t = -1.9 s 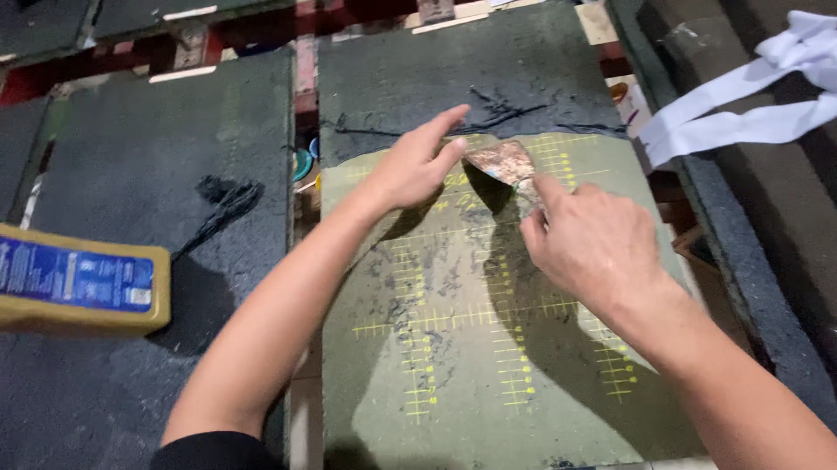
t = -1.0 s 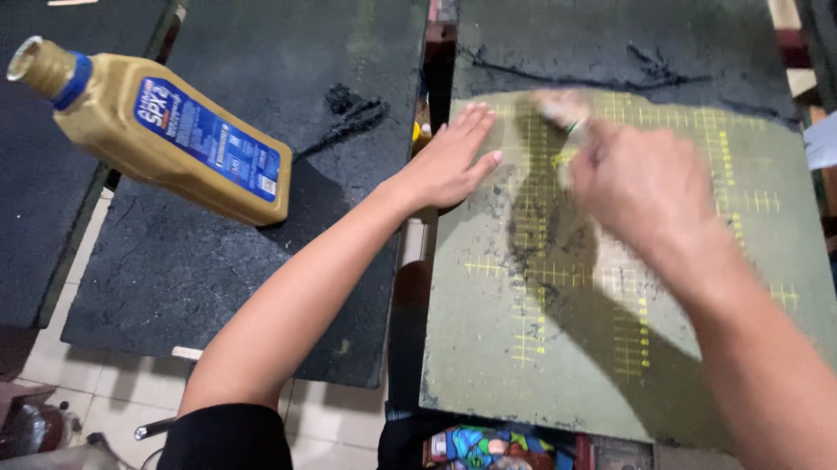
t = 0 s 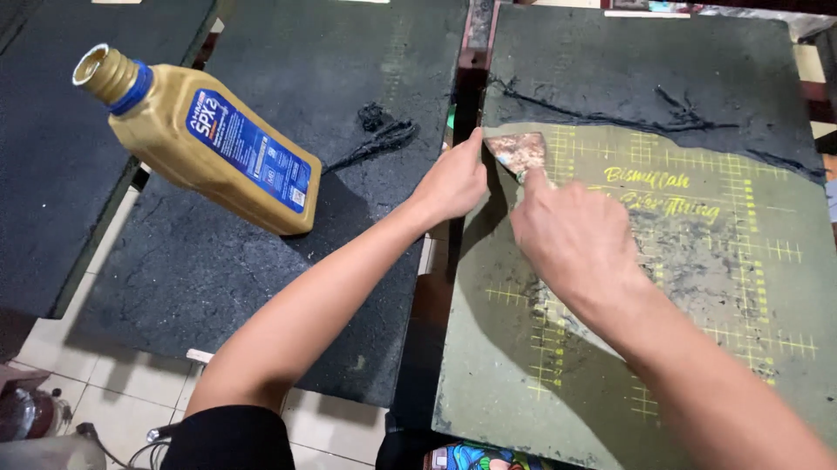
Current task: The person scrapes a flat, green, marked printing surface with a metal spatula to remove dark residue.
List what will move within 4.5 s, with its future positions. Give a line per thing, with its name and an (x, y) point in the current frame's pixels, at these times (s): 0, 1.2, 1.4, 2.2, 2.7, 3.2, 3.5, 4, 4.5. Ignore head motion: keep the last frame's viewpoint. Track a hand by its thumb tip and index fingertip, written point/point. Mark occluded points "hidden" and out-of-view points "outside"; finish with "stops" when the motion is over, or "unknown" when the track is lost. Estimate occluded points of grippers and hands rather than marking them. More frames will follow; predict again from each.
rusty metal spatula with wrapped handle: (527, 167) (517, 143) (510, 134) (684, 283) (811, 210) (820, 230) (768, 268) (822, 170) (751, 195)
left hand: (479, 171)/(480, 131) (484, 176)/(476, 126) (491, 167)/(483, 130) (597, 166)/(600, 124) (657, 290)/(667, 232) (649, 330)/(657, 265) (650, 317)/(657, 281) (644, 187)/(663, 157) (645, 186)/(674, 155)
right hand: (537, 214)/(534, 183) (534, 173)/(537, 170) (512, 168)/(520, 168) (724, 352)/(751, 316) outside outside (825, 156)/(762, 167) outside (735, 233)/(747, 211)

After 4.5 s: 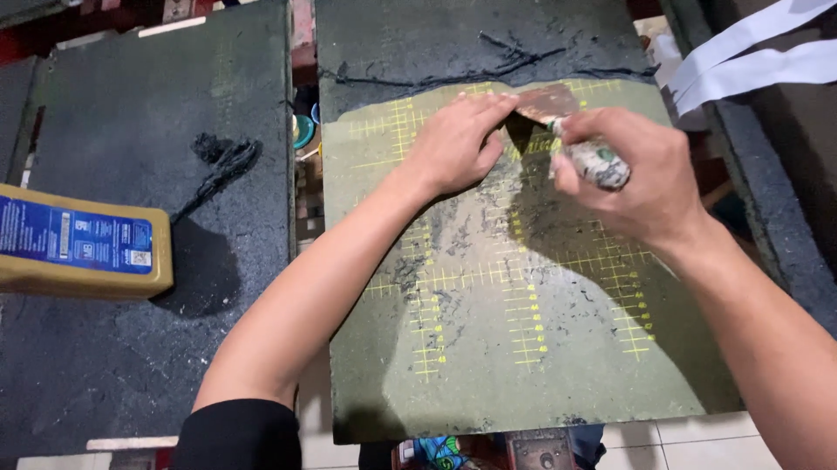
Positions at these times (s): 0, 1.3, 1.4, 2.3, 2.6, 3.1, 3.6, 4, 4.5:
right hand: (553, 167)/(567, 139) (555, 151)/(568, 126) (547, 151)/(561, 131) (551, 153)/(558, 132) (535, 154)/(539, 139) (544, 166)/(552, 149) (530, 175)/(535, 160) (542, 172)/(552, 157) (538, 164)/(548, 144)

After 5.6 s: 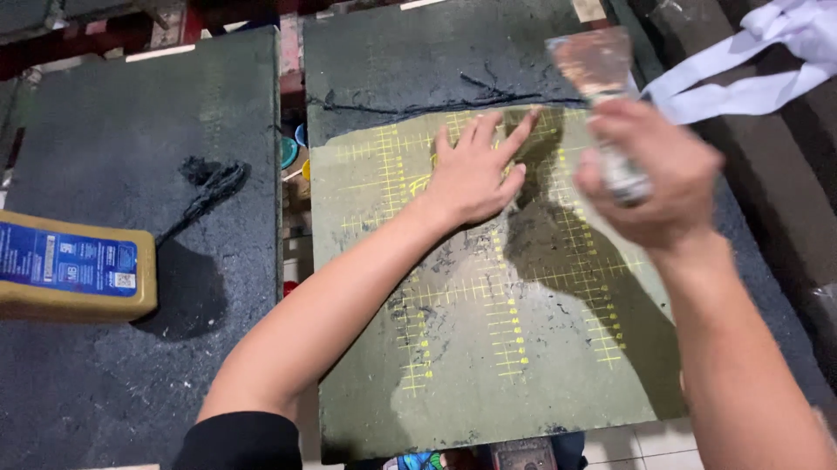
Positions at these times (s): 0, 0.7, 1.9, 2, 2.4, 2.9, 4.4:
rusty metal spatula with wrapped handle: (605, 102) (580, 136) (612, 125) (640, 116) (619, 154) (617, 139) (615, 154)
left hand: (527, 165)/(536, 109) (551, 185)/(558, 119) (574, 193)/(580, 113) (575, 192)/(579, 116) (572, 202)/(588, 138) (580, 200)/(588, 127) (564, 204)/(579, 137)
right hand: (593, 149)/(594, 125) (574, 159)/(579, 145) (617, 149)/(614, 127) (656, 142)/(652, 123) (625, 181)/(621, 166) (627, 164)/(626, 150) (638, 172)/(631, 166)

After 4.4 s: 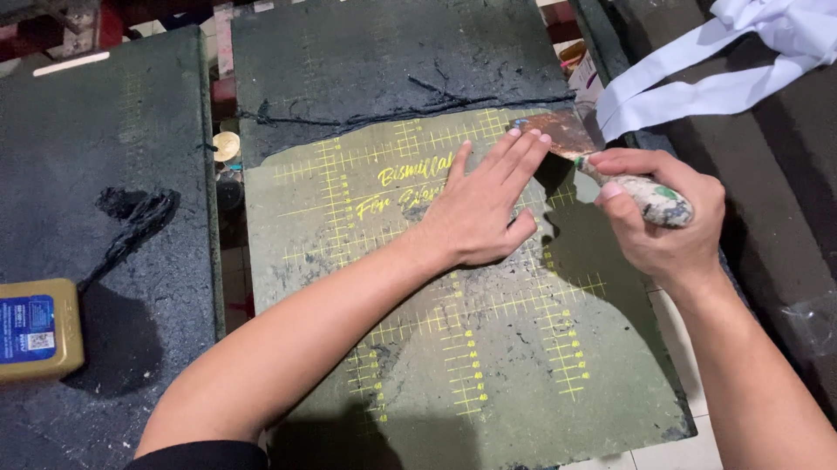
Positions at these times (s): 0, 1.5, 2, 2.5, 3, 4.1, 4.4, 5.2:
rusty metal spatula with wrapped handle: (583, 161) (578, 164) (577, 152) (579, 237) (648, 234) (398, 196) (393, 209) (402, 139)
left hand: (534, 211)/(547, 137) (530, 207)/(551, 151) (474, 282)/(479, 218) (427, 383)/(424, 298) (524, 427)/(538, 341) (329, 195)/(335, 150) (343, 173)/(343, 123) (347, 171)/(351, 126)
right hand: (607, 181)/(600, 172) (576, 197)/(577, 175) (577, 194)/(584, 168) (593, 239)/(644, 205) (717, 157)/(667, 149) (401, 235)/(408, 192) (389, 253)/(401, 219) (406, 131)/(416, 139)

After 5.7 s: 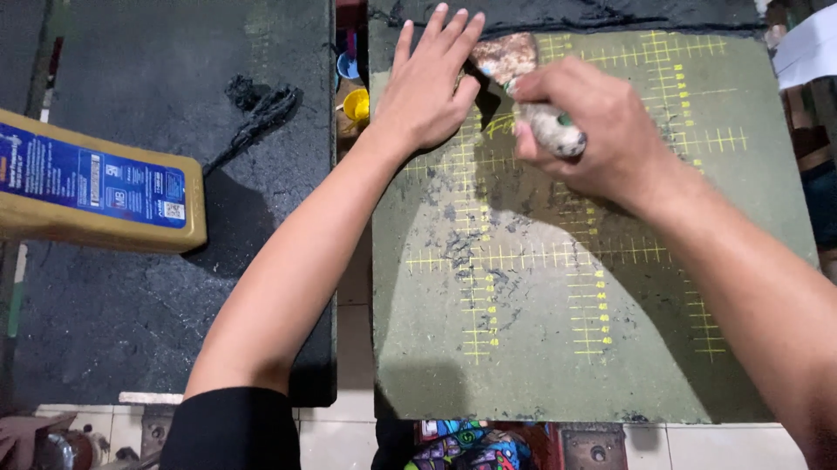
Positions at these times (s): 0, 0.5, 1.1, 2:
rusty metal spatula with wrapped handle: (515, 86) (538, 83) (495, 72) (467, 87)
left hand: (473, 76)/(481, 15) (451, 66)/outside (406, 32)/outside (429, 120)/(432, 56)
right hand: (517, 121)/(521, 104) (545, 123)/(546, 102) (493, 101)/(496, 87) (452, 119)/(466, 104)

